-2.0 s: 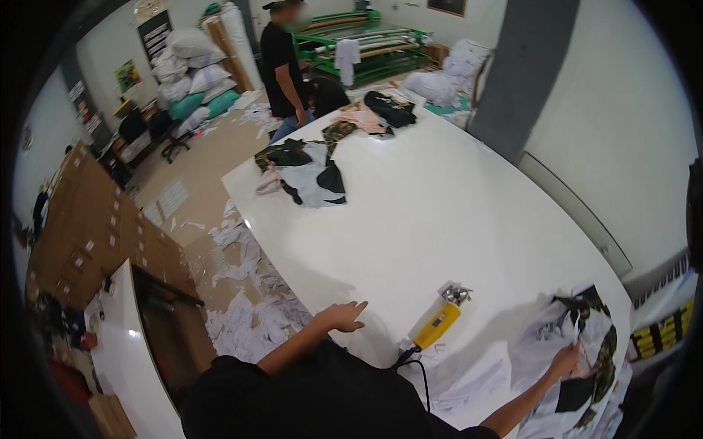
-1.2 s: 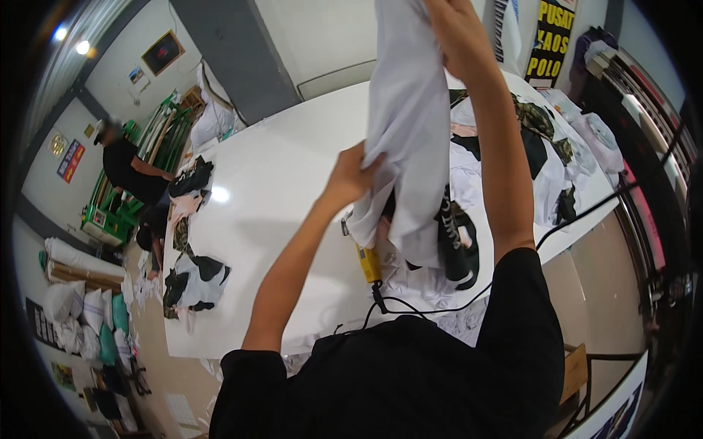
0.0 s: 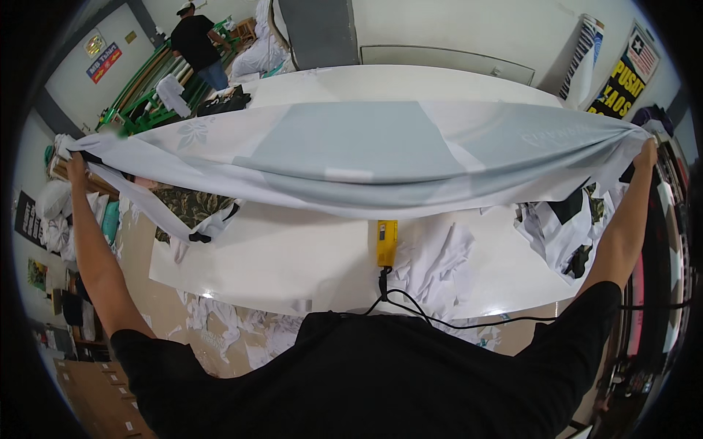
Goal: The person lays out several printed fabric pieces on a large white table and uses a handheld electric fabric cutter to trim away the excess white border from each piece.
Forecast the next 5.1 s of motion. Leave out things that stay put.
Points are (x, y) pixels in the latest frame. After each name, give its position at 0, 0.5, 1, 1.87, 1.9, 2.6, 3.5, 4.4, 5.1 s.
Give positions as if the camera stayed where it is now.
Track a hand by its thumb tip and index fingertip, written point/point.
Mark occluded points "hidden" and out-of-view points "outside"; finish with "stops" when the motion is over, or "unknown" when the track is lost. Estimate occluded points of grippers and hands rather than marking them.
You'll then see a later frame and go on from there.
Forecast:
yellow electric fabric cutter: (387, 241) (387, 241) (387, 241) (387, 241) (387, 241) (387, 241) (396, 231) (461, 251) (461, 251)
large printed fabric sheet: (357, 159) (333, 106) (335, 156) (349, 138) (347, 139) (337, 107) (357, 131) (327, 145) (323, 182)
left hand: (75, 144)/(79, 152) (61, 161)/(66, 156) (111, 107)/(119, 107) (241, 160)/(230, 147) (255, 166)/(244, 151) (251, 108)/(250, 102) (274, 190)/(272, 191) (238, 216)/(232, 208) (232, 272)/(229, 266)
right hand: (648, 132)/(645, 134) (644, 111)/(650, 119) (579, 63)/(585, 63) (476, 131)/(481, 121) (465, 137)/(469, 124) (419, 81)/(420, 76) (398, 253)/(415, 239) (370, 224)/(374, 222) (427, 207)/(418, 201)

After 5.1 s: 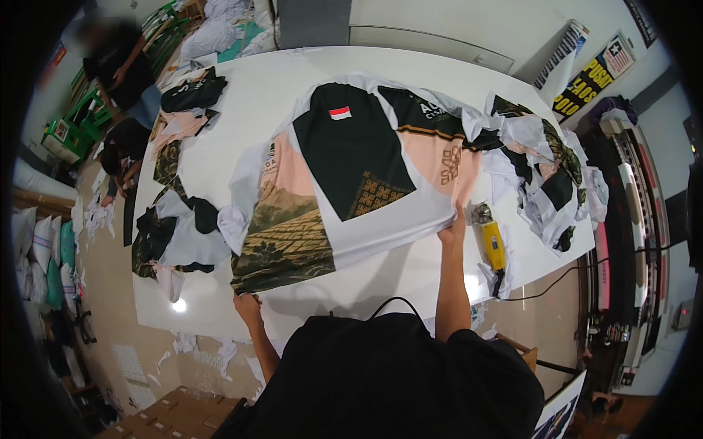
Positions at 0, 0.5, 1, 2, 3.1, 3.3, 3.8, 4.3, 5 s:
large printed fabric sheet: (351, 176) (353, 133) (403, 27) (363, 135) (355, 126) (355, 124) (353, 137) (359, 130) (367, 144)
left hand: (247, 288)/(238, 280) (166, 122)/(164, 115) unknown
right hand: (457, 200)/(445, 194) (469, 113)/(476, 109) (624, 88)/(617, 70) (503, 164)/(501, 164) (392, 132)/(400, 118) (368, 110)/(377, 98) (357, 90)/(363, 80) (363, 94)/(369, 83) (406, 231)/(412, 214)

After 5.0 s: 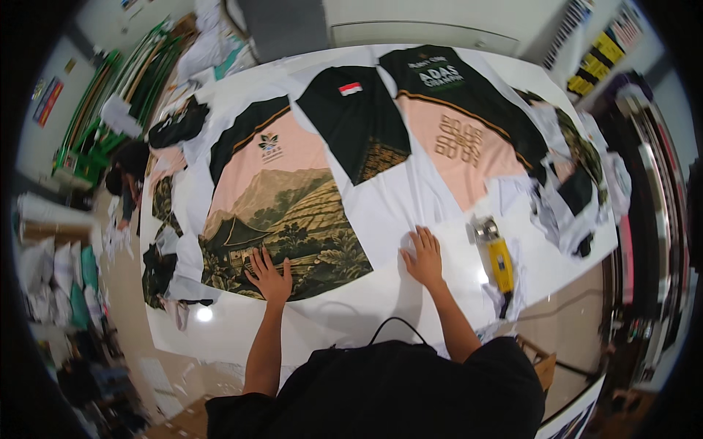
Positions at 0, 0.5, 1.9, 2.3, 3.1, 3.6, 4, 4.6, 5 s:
yellow electric fabric cutter: (499, 260) (499, 260) (446, 289) (423, 299) (406, 310) (403, 312) (399, 305) (397, 292) (387, 268)
large printed fabric sheet: (357, 159) (369, 162) (364, 178) (365, 177) (366, 192) (363, 193) (358, 194) stops
left hand: (285, 260)/(263, 248) (284, 298)/(260, 287) (287, 307)/(263, 300) stops
right hand: (406, 251)/(411, 233) (450, 256)/(465, 241) (446, 300)/(456, 291) (429, 315)/(441, 296) (406, 328)/(422, 315) (404, 327)/(421, 314) (402, 319)/(419, 306) (400, 306)/(416, 292) (392, 283)/(407, 272)

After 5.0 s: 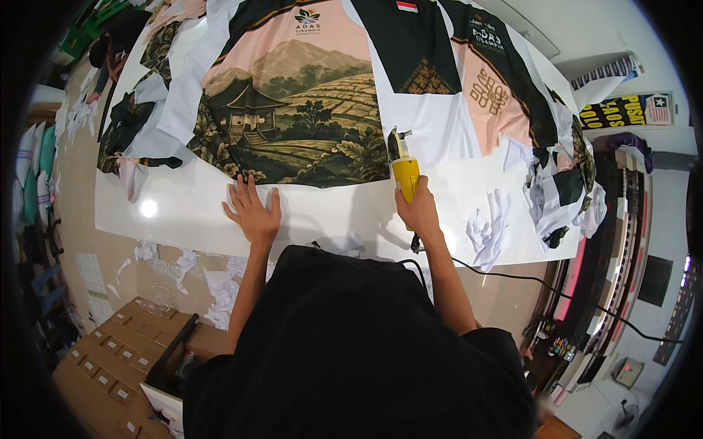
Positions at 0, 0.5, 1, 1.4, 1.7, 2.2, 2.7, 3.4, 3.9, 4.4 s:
yellow electric fabric cutter: (405, 171) (399, 130) (393, 91) (389, 66) (386, 49) (384, 38) (390, 39) (394, 35) (386, 31) (373, 21)
large printed fabric sheet: (395, 88) (397, 82) (403, 69) (407, 61) (406, 53) (415, 50) (415, 49) (416, 48) (417, 44) (418, 41)
right hand: (400, 190)/(416, 185) (394, 147)/(411, 142) (387, 106)/(406, 102) (382, 79)/(402, 76) (380, 60)/(399, 59) (379, 48)/(399, 45) (388, 50)/(405, 43) (396, 47)/(406, 32) (387, 41)/(400, 27) (368, 30)/(388, 22)

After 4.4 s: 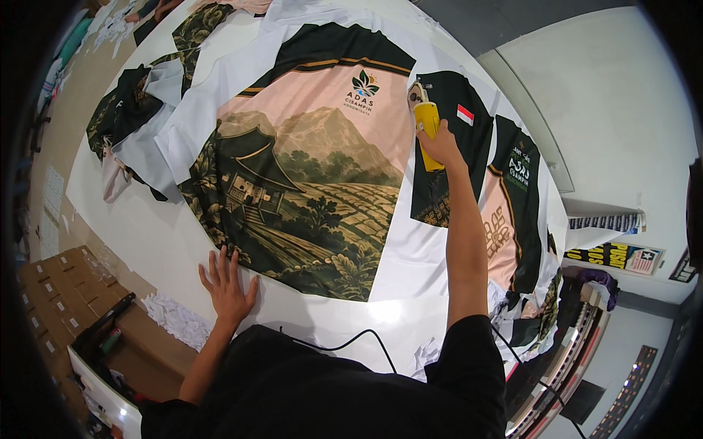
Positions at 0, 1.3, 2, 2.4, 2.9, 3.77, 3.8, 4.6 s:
yellow electric fabric cutter: (427, 120) (437, 65) (453, 111) (452, 219) (434, 302) (366, 347) (365, 347) (367, 316)
large printed fabric sheet: (461, 176) (487, 258) stops
pink and green landscape shirt panel: hidden (310, 164) (310, 160) (322, 159) (293, 193) (259, 232) stops
left hand: (252, 278)/(233, 252) (255, 290)/(238, 279) (246, 291)/(232, 284) (247, 266)/(235, 239) (275, 296)/(289, 248) (224, 302)/(217, 252) (230, 303)/(223, 252) (233, 311)/(230, 260)
right hand: (418, 130)/(440, 127) (425, 64)/(445, 73) (444, 114)/(454, 121) (443, 229)/(453, 227) (428, 309)/(437, 306) (361, 360)/(379, 350) (358, 362)/(376, 352) (357, 330)/(375, 325)

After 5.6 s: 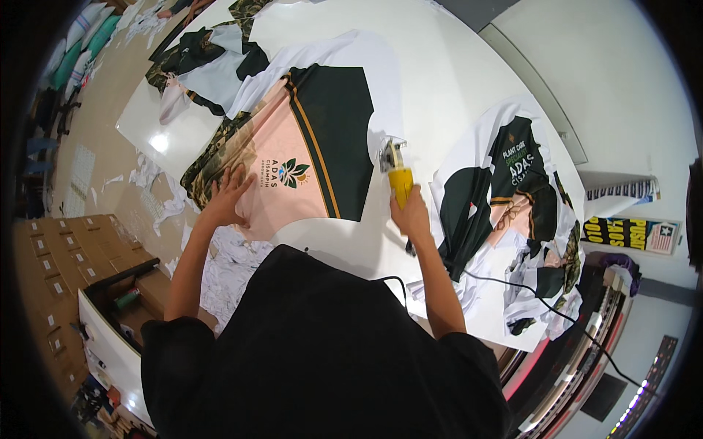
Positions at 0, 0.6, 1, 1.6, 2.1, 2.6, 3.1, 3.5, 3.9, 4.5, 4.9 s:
yellow electric fabric cutter: (400, 181) (395, 141) (393, 122) (379, 67) (438, 62) (514, 172) (501, 228) (452, 230) (372, 268) (356, 254) (358, 233)
pink and green landscape shirt panel: (286, 148) (287, 151) (289, 154) (287, 144) (290, 184) (393, 193) (372, 64) (341, 85) (321, 109) stops
left hand: (241, 229)/(253, 175) (242, 232)/(255, 176) (243, 233)/(255, 178) (311, 174)/(305, 135) (287, 169)/(268, 163) (374, 213)/(405, 192) (410, 125)/(403, 90) (300, 185)/(324, 136) (289, 214)/(307, 162) stops
right hand: (393, 197)/(410, 191) (387, 157)/(404, 153) (387, 137)/(404, 132) (373, 78)/(392, 73) (431, 61)/(446, 71) (512, 174)/(512, 181) (499, 230)/(498, 234) (445, 238)/(455, 238) (363, 283)/(384, 276) (344, 267)/(366, 262) (346, 245)/(367, 244)

